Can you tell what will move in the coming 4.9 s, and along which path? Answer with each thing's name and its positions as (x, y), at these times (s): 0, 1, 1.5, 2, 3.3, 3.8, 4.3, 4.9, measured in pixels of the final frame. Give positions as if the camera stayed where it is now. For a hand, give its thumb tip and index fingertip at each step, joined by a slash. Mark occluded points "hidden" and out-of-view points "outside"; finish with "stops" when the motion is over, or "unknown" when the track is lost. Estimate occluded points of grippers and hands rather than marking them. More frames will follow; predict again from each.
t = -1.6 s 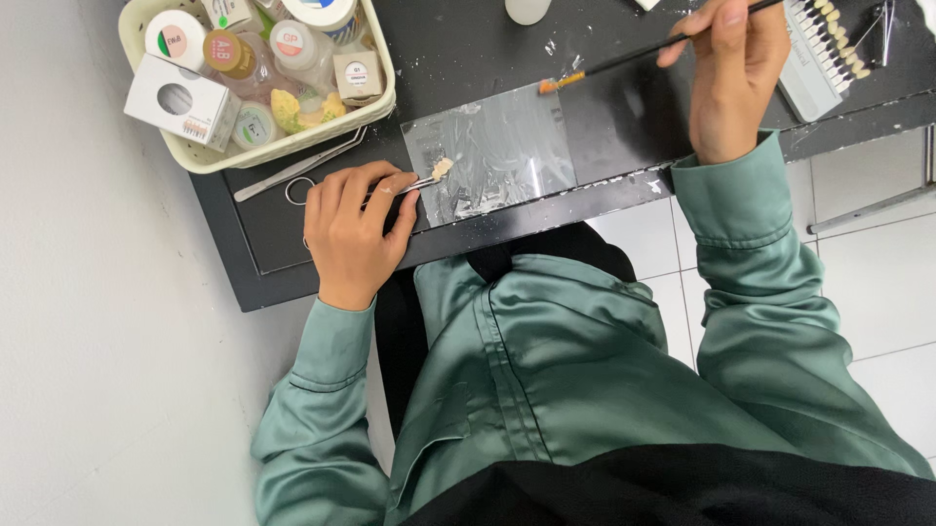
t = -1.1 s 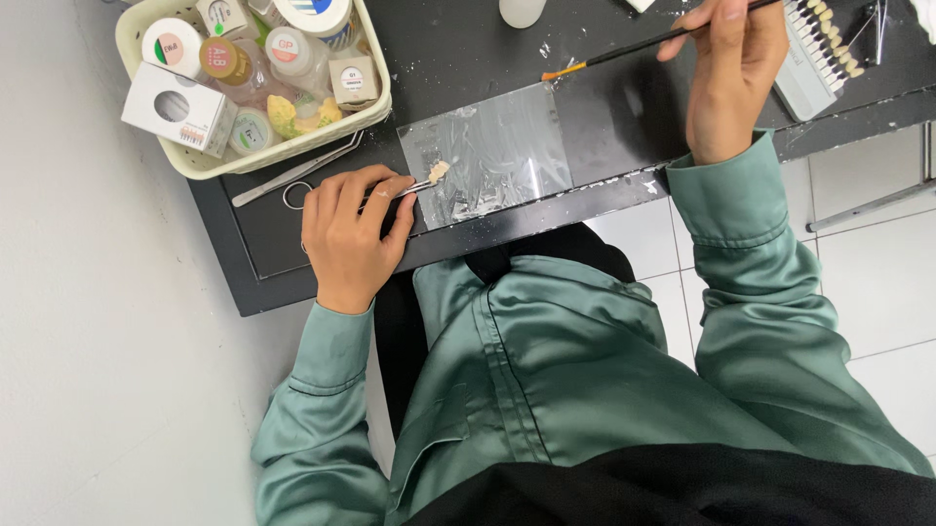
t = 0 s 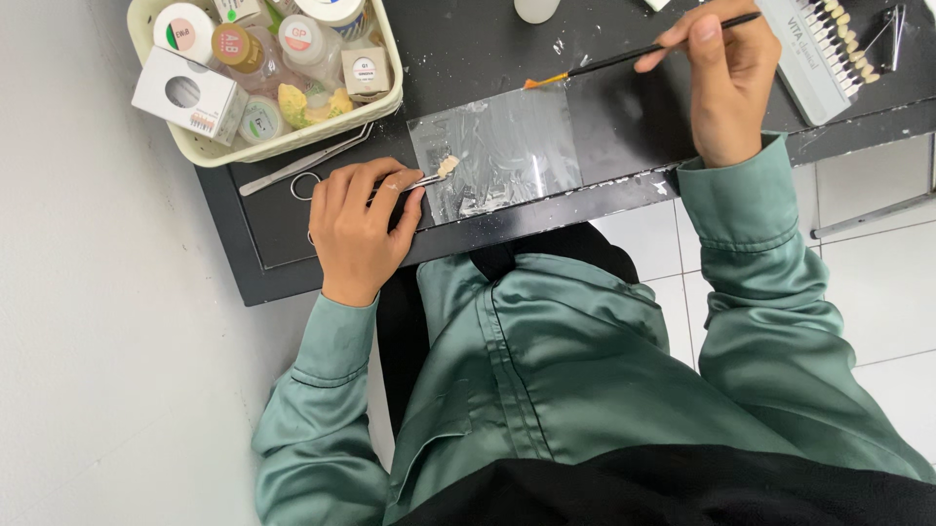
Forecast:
thin black paintbrush with orange tip: (643, 51) (630, 72) (620, 62) (614, 68) (625, 57) (623, 132) (643, 43) (627, 72)
right hand: (712, 30)/(687, 42) (692, 42)/(670, 66) (682, 43)/(657, 61) (675, 49)/(653, 66) (689, 32)/(664, 56) (664, 71)/(654, 106) (718, 17)/(688, 35) (691, 40)/(669, 67)

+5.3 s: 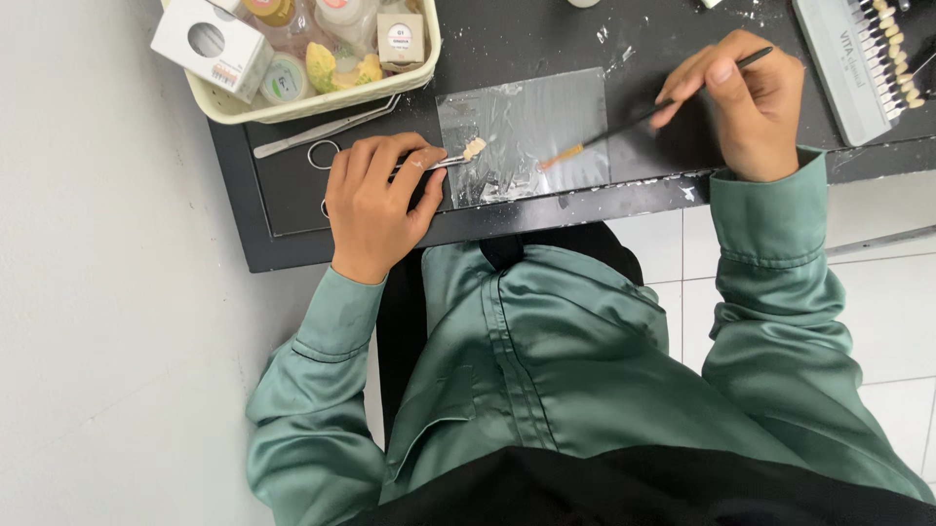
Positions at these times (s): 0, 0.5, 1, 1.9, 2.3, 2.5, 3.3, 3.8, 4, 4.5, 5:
thin black paintbrush with orange tip: (655, 108) (612, 138) (602, 153) (602, 131) (656, 106) (640, 126) (659, 94) (601, 80) (594, 85) (631, 108) (648, 132)
right hand: (723, 63)/(696, 87) (668, 123)/(645, 134) (649, 135)/(634, 147) (660, 126)/(638, 133) (721, 89)/(708, 90) (715, 111)/(697, 104) (710, 71)/(695, 83) (624, 62)/(627, 77) (616, 75)/(619, 88) (642, 120)/(670, 113) (667, 143)/(688, 140)

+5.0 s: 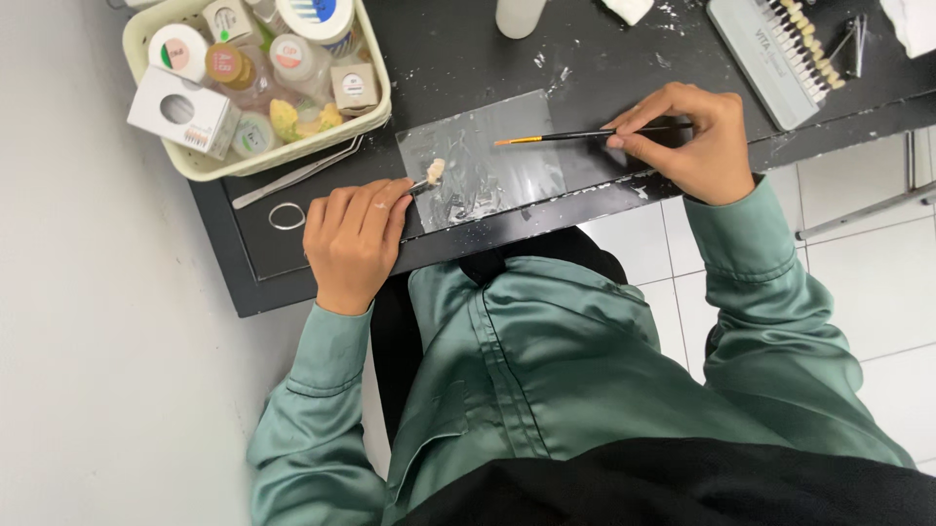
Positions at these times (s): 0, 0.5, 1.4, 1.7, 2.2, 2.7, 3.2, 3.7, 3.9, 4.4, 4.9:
thin black paintbrush with orange tip: (594, 134) (602, 138) (650, 74) (642, 76) (632, 66) (577, 63) (526, 82) (644, 54) (620, 58) (523, 89) (649, 60)
left hand: (407, 194)/(404, 180) (397, 200)/(406, 180) (391, 193)/(398, 168) stops
right hand: (613, 142)/(630, 137) (622, 139)/(631, 136) (674, 93)/(689, 80) (667, 68)/(667, 68) (672, 52)/(645, 66) (608, 43)/(590, 65) (558, 59)/(544, 79) (680, 38)/(655, 55) (655, 36)/(630, 52) (545, 65)/(534, 86) (674, 36)/(653, 62)

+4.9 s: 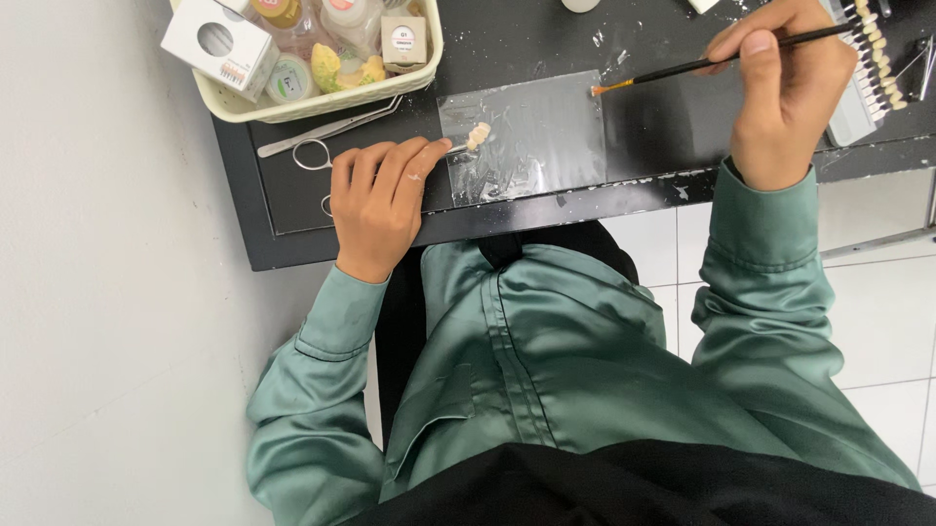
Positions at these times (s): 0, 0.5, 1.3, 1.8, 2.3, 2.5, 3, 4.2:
thin black paintbrush with orange tip: (724, 60) (636, 66) (707, 65) (613, 84) (585, 84) (581, 93) (578, 82) (601, 109)
right hand: (758, 36)/(726, 62) (665, 45)/(641, 66) (738, 47)/(708, 65) (634, 60)/(616, 83) (605, 67)/(595, 79) (600, 72)/(591, 85) (599, 66)/(590, 81) (641, 70)/(623, 86)

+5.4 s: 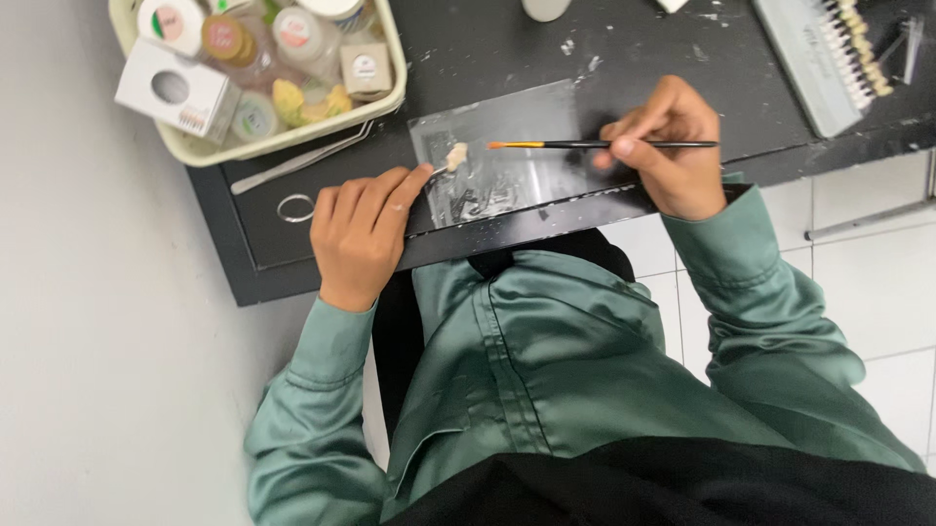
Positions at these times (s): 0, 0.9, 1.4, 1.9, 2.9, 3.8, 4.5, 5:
thin black paintbrush with orange tip: (603, 145) (586, 173) (578, 173) (567, 178) (573, 178) (569, 178) (575, 178) (569, 185)
right hand: (620, 138)/(648, 133) (596, 171)/(625, 164) (585, 176)/(612, 164) (578, 194)/(601, 178) (583, 187)/(611, 171) (579, 189)/(601, 177) (583, 192)/(608, 178) (579, 197)/(601, 184)

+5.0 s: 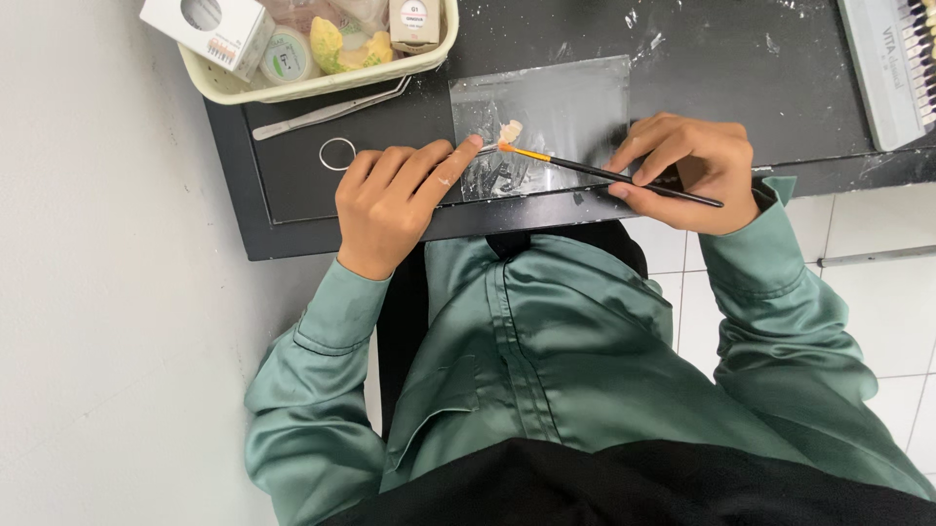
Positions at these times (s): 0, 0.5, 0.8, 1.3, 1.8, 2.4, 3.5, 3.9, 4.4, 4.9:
thin black paintbrush with orange tip: (611, 175) (614, 177) (616, 177) (618, 178) (618, 175) (618, 176) (614, 175) (612, 170) (615, 172) (699, 189)
right hand: (619, 189)/(646, 178) (620, 190)/(648, 179) (621, 190)/(649, 178) (623, 188)/(651, 178) (622, 185)/(649, 177) (621, 183)/(648, 177) (620, 185)/(646, 177) (620, 183)/(644, 174) (621, 180)/(648, 172) (720, 183)/(743, 204)

